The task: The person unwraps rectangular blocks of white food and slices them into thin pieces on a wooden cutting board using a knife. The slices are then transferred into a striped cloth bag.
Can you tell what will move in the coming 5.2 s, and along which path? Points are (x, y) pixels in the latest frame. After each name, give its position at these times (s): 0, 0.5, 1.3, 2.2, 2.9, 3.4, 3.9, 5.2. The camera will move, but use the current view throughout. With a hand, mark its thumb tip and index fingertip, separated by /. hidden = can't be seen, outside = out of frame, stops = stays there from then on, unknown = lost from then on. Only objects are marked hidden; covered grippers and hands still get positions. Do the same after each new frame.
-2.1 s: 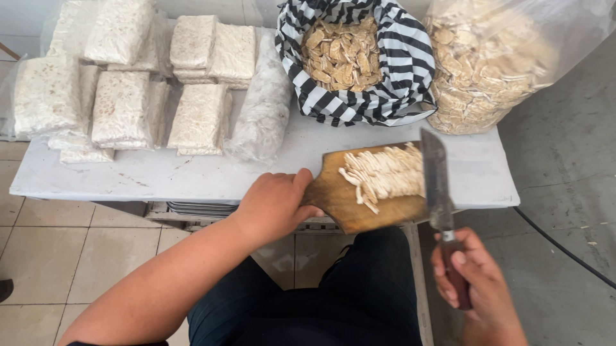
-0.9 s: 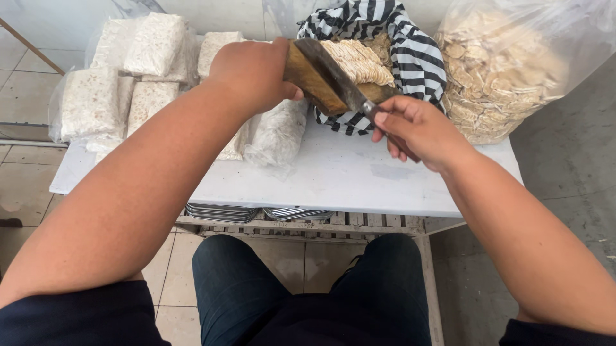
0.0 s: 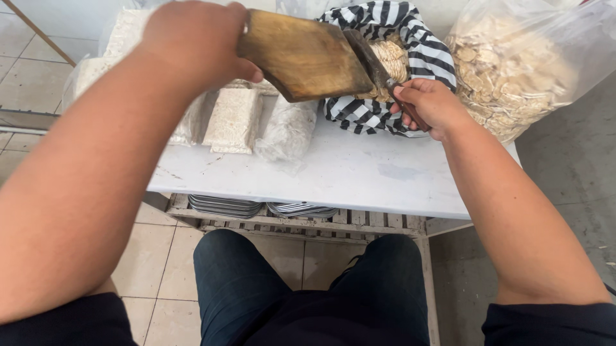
wooden cutting board: (300, 56) (305, 133) (381, 171) stops
large knife with wooden handle: (382, 77) (405, 78) (461, 149) (450, 151) (453, 148) (453, 148) (455, 149) (446, 148)
bunch of thin tempeh slices: (387, 63) (366, 62) (366, 62) (384, 64) (379, 65) (380, 62) (382, 68) hidden
left hand: (256, 82)/(233, 35) (231, 157)/(213, 121) (334, 188)/(326, 161) (392, 70)/(395, 38) (358, 82)/(369, 43) (365, 72)/(372, 37) (397, 70)/(401, 46) (196, 6)/(164, 1)
right hand: (397, 90)/(396, 95) (422, 101)/(421, 98) (467, 188)/(458, 174) (456, 184)/(452, 173) (458, 182)/(452, 171) (458, 183)/(453, 171) (461, 184)/(455, 172) (455, 182)/(457, 171)

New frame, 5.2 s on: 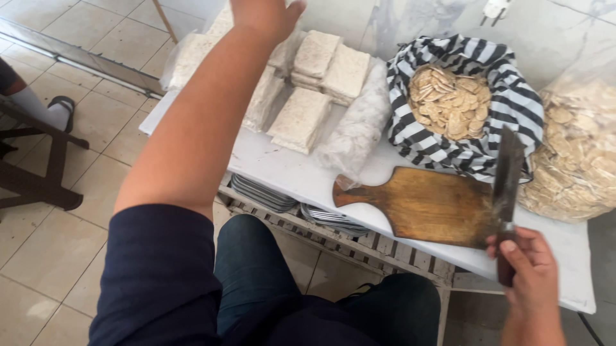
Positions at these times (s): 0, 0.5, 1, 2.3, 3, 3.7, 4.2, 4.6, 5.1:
large knife with wooden handle: (505, 207) (502, 206) (506, 209) (400, 243) (400, 242) (408, 218) (406, 232) (405, 242) (408, 236)
white tempeh block: hidden (267, 19) (353, 72) (398, 150) (402, 154) (420, 182) (414, 174) (409, 175) (418, 186)
clear plastic wrapper: hidden (267, 19) (359, 73) (406, 150) (410, 154) (426, 182) (422, 174) (419, 176) (428, 187)
left hand: (302, 12)/(275, 2) (278, 29)/(266, 21) (332, 70)/(337, 64) (380, 131)/(385, 121) (387, 134)/(391, 132) (404, 160)/(406, 161) (397, 153)/(403, 154) (393, 155)/(404, 155) (399, 167)/(408, 169)
right hand: (506, 244)/(512, 234) (499, 238)/(506, 230) (477, 255)/(490, 237) (407, 279)/(405, 279) (406, 278)/(404, 276) (411, 257)/(419, 227) (411, 274)/(419, 238) (412, 283)/(419, 248) (416, 278)/(423, 245)

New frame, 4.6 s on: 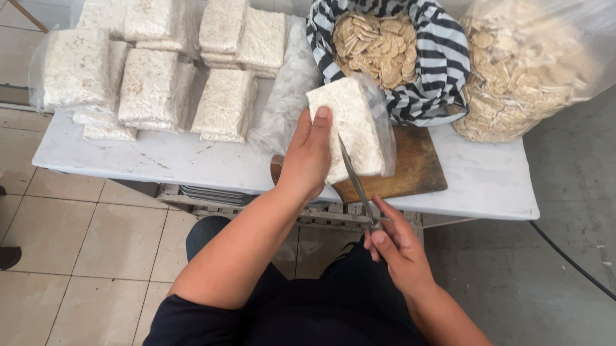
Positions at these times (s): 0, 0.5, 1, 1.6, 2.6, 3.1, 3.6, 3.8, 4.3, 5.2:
large knife with wooden handle: (362, 196) (363, 190) (370, 175) (362, 193) (366, 174) (364, 174) (358, 166) (359, 164) (411, 179) (442, 118)
white tempeh block: (346, 130) (358, 139) (374, 163) (364, 162) (380, 184) (377, 182) (376, 182) (377, 183) (367, 157) (405, 180)
clear plastic wrapper: (356, 128) (367, 136) (382, 162) (373, 161) (386, 182) (385, 179) (384, 180) (384, 180) (373, 158) (399, 183)
left hand: (324, 114)/(336, 111) (333, 125)/(345, 124) (343, 135)/(350, 129) (336, 123)/(348, 124) (352, 148)/(365, 143) (346, 146)/(361, 141) (345, 148)/(359, 144) (345, 148)/(360, 146) (333, 134)/(345, 130) (392, 163)/(380, 130)
right hand: (377, 233)/(377, 198) (380, 227)/(379, 193) (385, 215)/(373, 205) (384, 228)/(375, 206) (386, 208)/(378, 192) (384, 205)/(378, 195) (381, 200)/(375, 190) (383, 198)/(378, 183) (409, 220)/(404, 187) (420, 158)/(415, 155)

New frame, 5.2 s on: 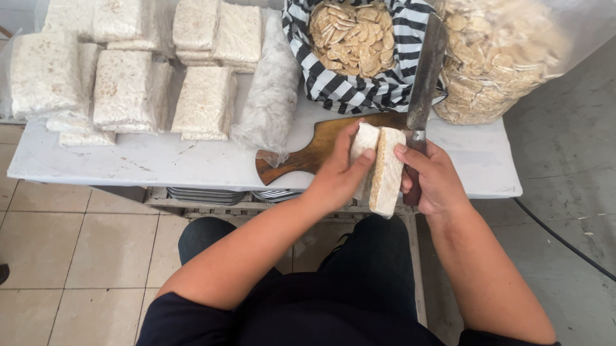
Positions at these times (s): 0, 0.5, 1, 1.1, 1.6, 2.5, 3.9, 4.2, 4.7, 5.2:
large knife with wooden handle: (420, 108) (416, 111) (406, 117) (405, 118) (459, 138) (458, 107) (409, 108) (465, 98) (453, 134) (334, 132)
white tempeh block: (387, 171) (399, 183) (396, 179) (393, 179) (425, 190) (385, 153) (361, 162) (379, 136) (390, 164) (380, 161)
cut half of white tempeh block: (363, 154) (352, 150) (352, 158) (347, 146) (321, 101) (336, 150) stops
clear plastic wrapper: (381, 175) (390, 183) (390, 182) (388, 182) (400, 171) (383, 153) (359, 183) (321, 189) (235, 158) (240, 171)
left hand: (373, 155)/(360, 123) (363, 171)/(361, 145) (354, 184)/(367, 137) (353, 174)/(370, 135) (342, 127)/(340, 95) (391, 184)/(390, 133) (356, 196)/(346, 136) (317, 177)/(312, 148) (241, 152)/(236, 144) (249, 167)/(240, 159)
right hand: (400, 149)/(396, 146) (406, 154)/(398, 153) (401, 149)/(389, 153) (401, 151)/(388, 154) (442, 170)/(436, 166) (418, 145)/(418, 134) (371, 155)/(382, 137) (410, 133)/(423, 121) (408, 161)/(418, 152) (312, 176)/(317, 153)

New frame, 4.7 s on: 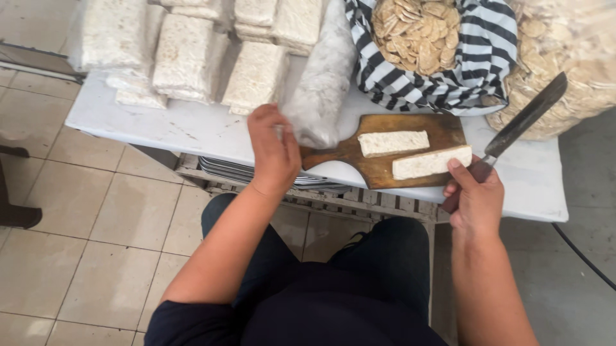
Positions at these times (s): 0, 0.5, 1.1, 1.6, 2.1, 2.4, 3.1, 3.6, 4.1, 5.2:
large knife with wooden handle: (505, 139) (382, 121) (339, 97) (369, 72) (368, 74) (372, 73) (355, 71) (376, 77) (416, 128) (469, 166)
white tempeh block: (432, 162) (425, 157) (425, 157) (425, 157) (425, 157) (425, 157) (425, 157) (425, 157) (425, 157) (401, 157)
cut half of white tempeh block: (393, 143) (393, 143) (393, 143) (393, 143) (393, 143) (393, 143) (393, 143) (393, 143) (393, 143) (406, 135)
clear plastic wrapper: (281, 133) (282, 147) (275, 147) (313, 126) (322, 108) (325, 114) (323, 102) (327, 112) hidden hidden
clear bag stuffed with plastic wrappers: (322, 79) (322, 79) (322, 79) (323, 69) (331, 64) (331, 63) (330, 57) (332, 59) (327, 61) (326, 72)
left hand: (287, 128)/(285, 118) (290, 145)/(283, 135) (271, 152)/(268, 145) (314, 125)/(307, 112) (318, 97)/(318, 88) (322, 107)/(325, 100) (322, 105)/(322, 87) (322, 109)/(329, 100) (317, 123)/(328, 93) (387, 176)/(393, 126)
right hand: (451, 162)/(462, 154) (352, 163)/(360, 141) (305, 131)/(335, 111) (332, 122)/(343, 106) (331, 131)/(339, 114) (333, 126)/(344, 111) (318, 129)/(329, 111) (330, 126)/(347, 112) (396, 170)/(408, 157) (453, 207)/(458, 188)

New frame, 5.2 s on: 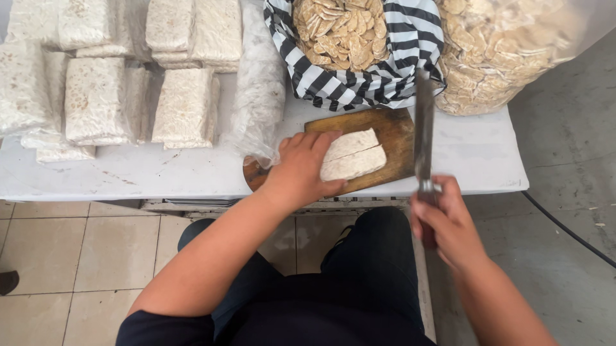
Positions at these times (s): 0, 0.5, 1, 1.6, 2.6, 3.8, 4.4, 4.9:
large knife with wooden handle: (424, 159) (401, 186) (386, 183) (379, 184) (370, 176) (372, 181) (382, 185) (370, 179)
white tempeh block: (352, 164) (347, 163) (337, 169) (335, 164) (328, 165) stops
cut half of white tempeh block: (346, 145) (340, 144) (330, 148) (326, 147) (312, 150) stops
left hand: (344, 185)/(339, 132) (340, 179)/(337, 135) (340, 184)/(330, 135) (353, 174)/(345, 138) (353, 169)/(347, 143) stops
right hand: (416, 204)/(419, 182) (413, 214)/(407, 201) (399, 212)/(394, 198) (391, 213)/(385, 201) (384, 202)/(384, 198) (388, 209)/(390, 208) (400, 216)/(399, 213) (385, 205)/(387, 203)

